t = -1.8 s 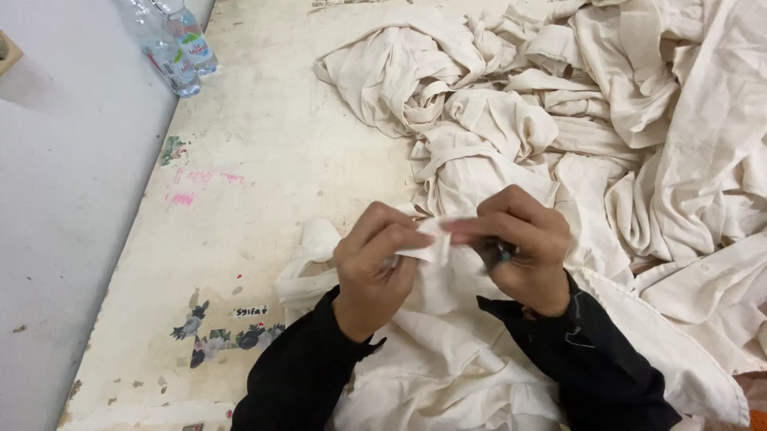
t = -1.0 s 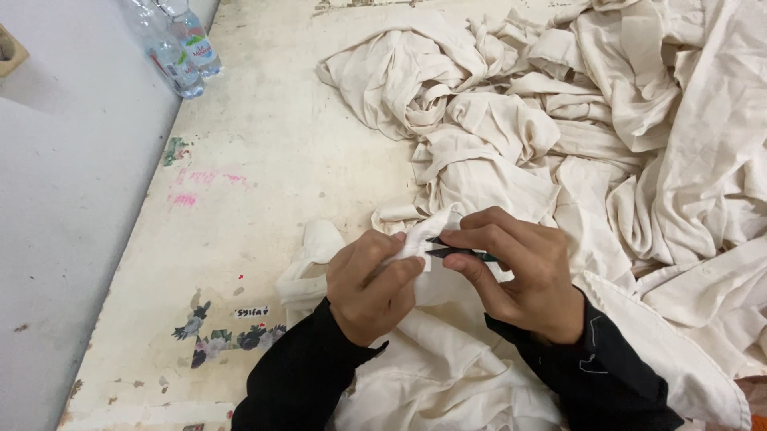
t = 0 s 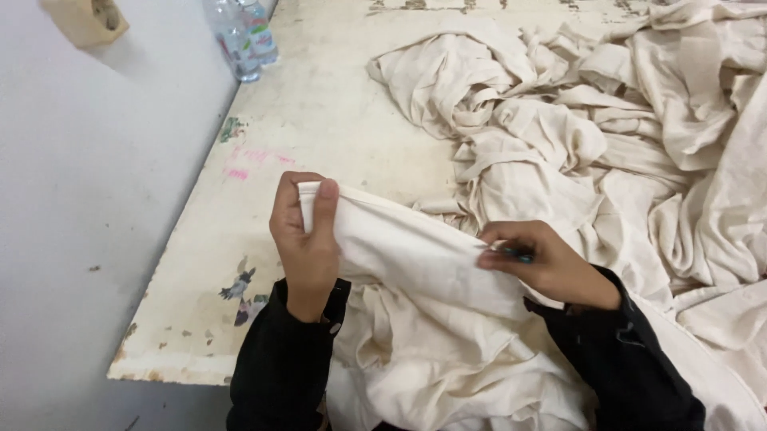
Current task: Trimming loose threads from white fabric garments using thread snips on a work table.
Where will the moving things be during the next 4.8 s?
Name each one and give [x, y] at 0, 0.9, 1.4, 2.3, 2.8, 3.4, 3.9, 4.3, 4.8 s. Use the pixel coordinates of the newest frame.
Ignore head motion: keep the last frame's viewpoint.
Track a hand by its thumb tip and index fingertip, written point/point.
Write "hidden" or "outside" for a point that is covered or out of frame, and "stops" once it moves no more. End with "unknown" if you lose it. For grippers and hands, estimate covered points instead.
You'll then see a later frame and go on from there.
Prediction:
black and teal thread snips: [513, 251] [557, 312] [583, 311] [542, 323] [571, 334] [542, 305] [555, 315] [610, 316] [583, 314]
white fabric shirt: [443, 323] [451, 344] [453, 347] [470, 343] [449, 350] [457, 355] [455, 335] [445, 342] [439, 344]
left hand: [320, 176]/[327, 190] [369, 292]/[369, 288] [331, 283]/[340, 306] [466, 305]/[464, 299] [335, 265]/[338, 274] [492, 295]/[485, 261] [385, 202]/[399, 221] [338, 235]/[314, 256] [346, 247]/[310, 235]
right hand: [481, 261]/[473, 253] [556, 270]/[541, 282] [554, 303]/[546, 323] [511, 319]/[509, 306] [535, 347]/[537, 337] [516, 305]/[501, 280] [522, 326]/[522, 313] [575, 317]/[579, 311] [580, 287]/[566, 289]

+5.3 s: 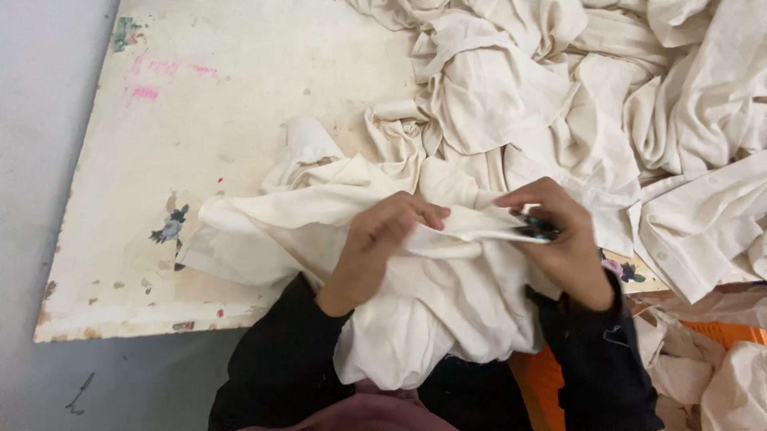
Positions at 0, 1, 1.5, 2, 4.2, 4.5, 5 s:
black and teal thread snips: [535, 226] [476, 230] [608, 207] [517, 231] [566, 186] [631, 182] [447, 152]
white fabric shirt: [401, 263] [398, 271] [396, 265] [392, 261] [357, 170] [349, 165] [351, 179]
left hand: [416, 216]/[440, 231] [376, 198]/[361, 215] [220, 189]/[201, 236] [457, 240]/[458, 241] [265, 186]/[231, 172] [277, 245]/[277, 234] [332, 201]/[301, 157]
right hand: [494, 229]/[496, 201] [433, 249]/[430, 235] [565, 210]/[566, 210] [471, 232]/[462, 221] [525, 183]/[537, 154] [600, 175]/[598, 153] [444, 156]/[439, 113]

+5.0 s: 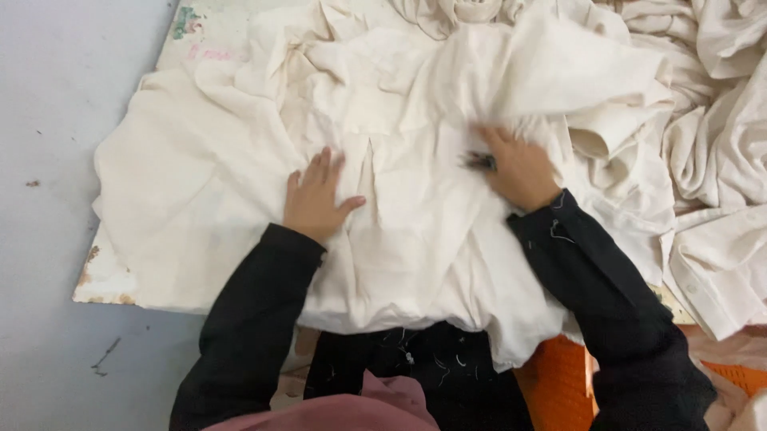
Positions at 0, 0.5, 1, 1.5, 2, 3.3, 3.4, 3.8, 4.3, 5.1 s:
black and teal thread snips: [481, 162] [527, 219] [564, 130] [632, 123] [659, 145] [468, 172] [462, 173] [494, 156] [486, 143] [454, 242]
white fabric shirt: [383, 180] [370, 194] [376, 161] [372, 148] [381, 161] [392, 156] [392, 157] [386, 173] [383, 183] [356, 211]
left hand: [363, 199]/[338, 153] [347, 220]/[346, 200] [331, 111]/[324, 108] [346, 124]/[331, 147] [357, 145]/[353, 154] [392, 164]/[407, 162] [392, 165]/[408, 164] [335, 132]/[328, 123] [359, 201]/[364, 179] [327, 264]/[294, 195]
right hand: [478, 166]/[477, 123] [514, 207]/[498, 187] [547, 125]/[539, 105] [607, 90]/[618, 97] [631, 117]/[643, 117] [455, 179]/[460, 159] [449, 177]/[452, 162] [461, 166]/[479, 140] [472, 143]/[471, 126] [458, 251]/[439, 223]

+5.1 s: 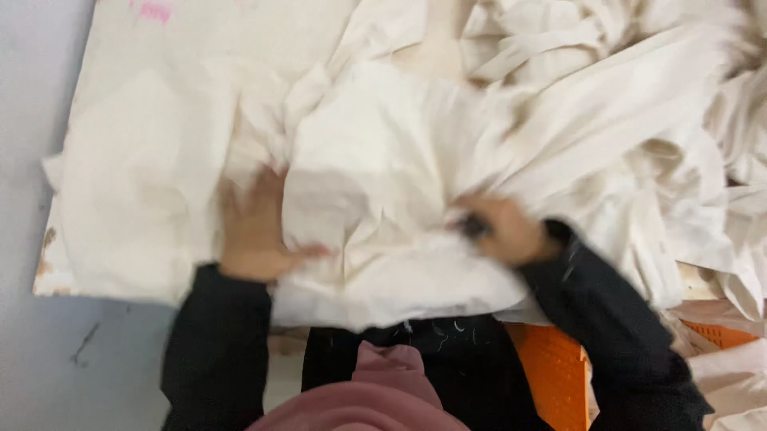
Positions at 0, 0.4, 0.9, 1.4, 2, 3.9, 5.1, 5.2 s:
black and teal thread snips: [472, 225] [463, 296] [609, 330] [748, 362] [513, 220] [645, 92] outside outside
white fabric shirt: [372, 198] [408, 237] [664, 337] [743, 352] stops
white fabric shirt: [539, 36] [539, 36] [539, 36] [563, 62] [365, 89] [380, 229] [448, 54] [458, 48]
left hand: [332, 252]/[290, 171] [389, 312]/[389, 281] [585, 356]/[600, 301] [524, 113]/[529, 109] [211, 174]/[170, 129] [279, 245]/[280, 220] [348, 193]/[297, 122] [398, 184]/[366, 113]
right hand: [476, 236]/[455, 203] [430, 334]/[443, 252] outside [747, 332]/[750, 333] [502, 230]/[512, 168] [599, 129]/[612, 87] outside outside

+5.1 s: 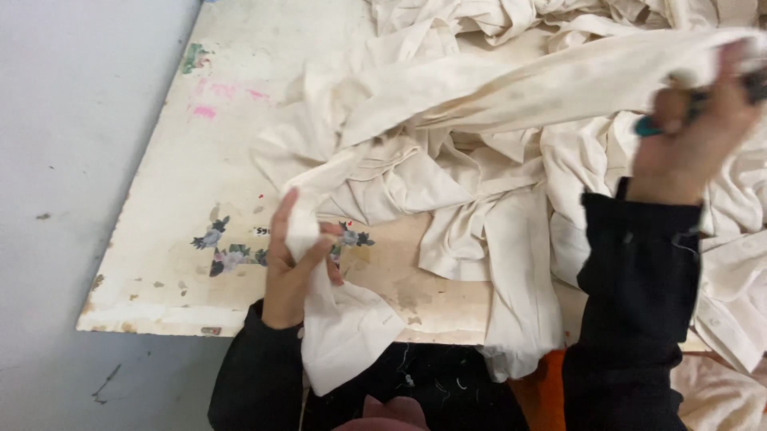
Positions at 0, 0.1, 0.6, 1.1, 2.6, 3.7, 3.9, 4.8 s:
black and teal thread snips: [695, 108] [699, 115] [536, 105] hidden [506, 216] [493, 184] [488, 160] [507, 177]
white fabric shirt: [401, 138] [406, 134] [416, 118] [436, 108] [378, 108] [388, 143] [388, 146] [401, 148]
left hand: [329, 242]/[292, 188] [369, 234]/[345, 181] [329, 107]/[270, 56] [336, 168]/[346, 102] [408, 178]/[408, 142] [439, 192]/[434, 201] [428, 156]/[428, 161] [439, 183]/[439, 180]
right hand: [722, 42]/[726, 60] [721, 47]/[698, 75] [502, 126]/[515, 93] outside [462, 219]/[454, 216] [453, 183]/[466, 155] [451, 164]/[461, 130] [471, 169]/[483, 155]

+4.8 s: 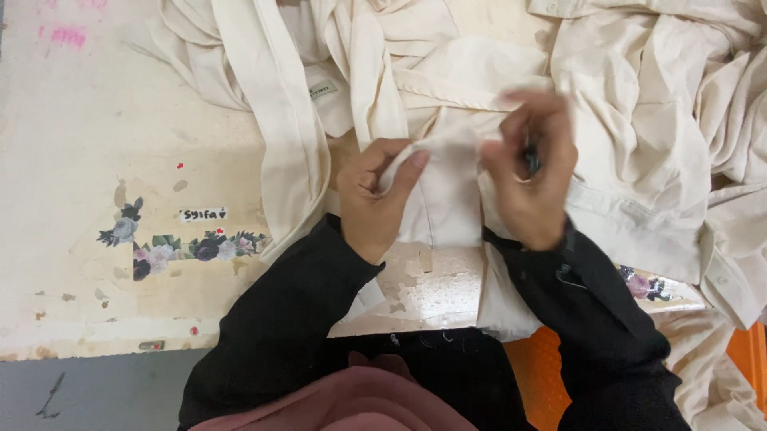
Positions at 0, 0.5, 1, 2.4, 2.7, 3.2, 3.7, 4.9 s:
black and teal thread snips: [530, 156] [475, 151] [515, 149] [496, 146] [517, 132] [503, 192] [595, 146] [495, 184]
white fabric shirt: [366, 102] [361, 103] [362, 96] [344, 85] [353, 75] [324, 64] [322, 62] [333, 52]
left hand: [424, 155]/[424, 149] [412, 147]/[412, 128] [424, 159]/[418, 160] [408, 163]/[395, 174] [442, 179]/[419, 209] [386, 143]/[379, 188] [393, 124]/[388, 150] [414, 162]/[398, 119]
right hand: [474, 143]/[492, 117] [454, 149]/[464, 139] [480, 150]/[509, 121] [467, 163]/[474, 126] [454, 144]/[462, 152] [436, 159]/[453, 139] [581, 115]/[552, 160] [456, 151]/[447, 174]

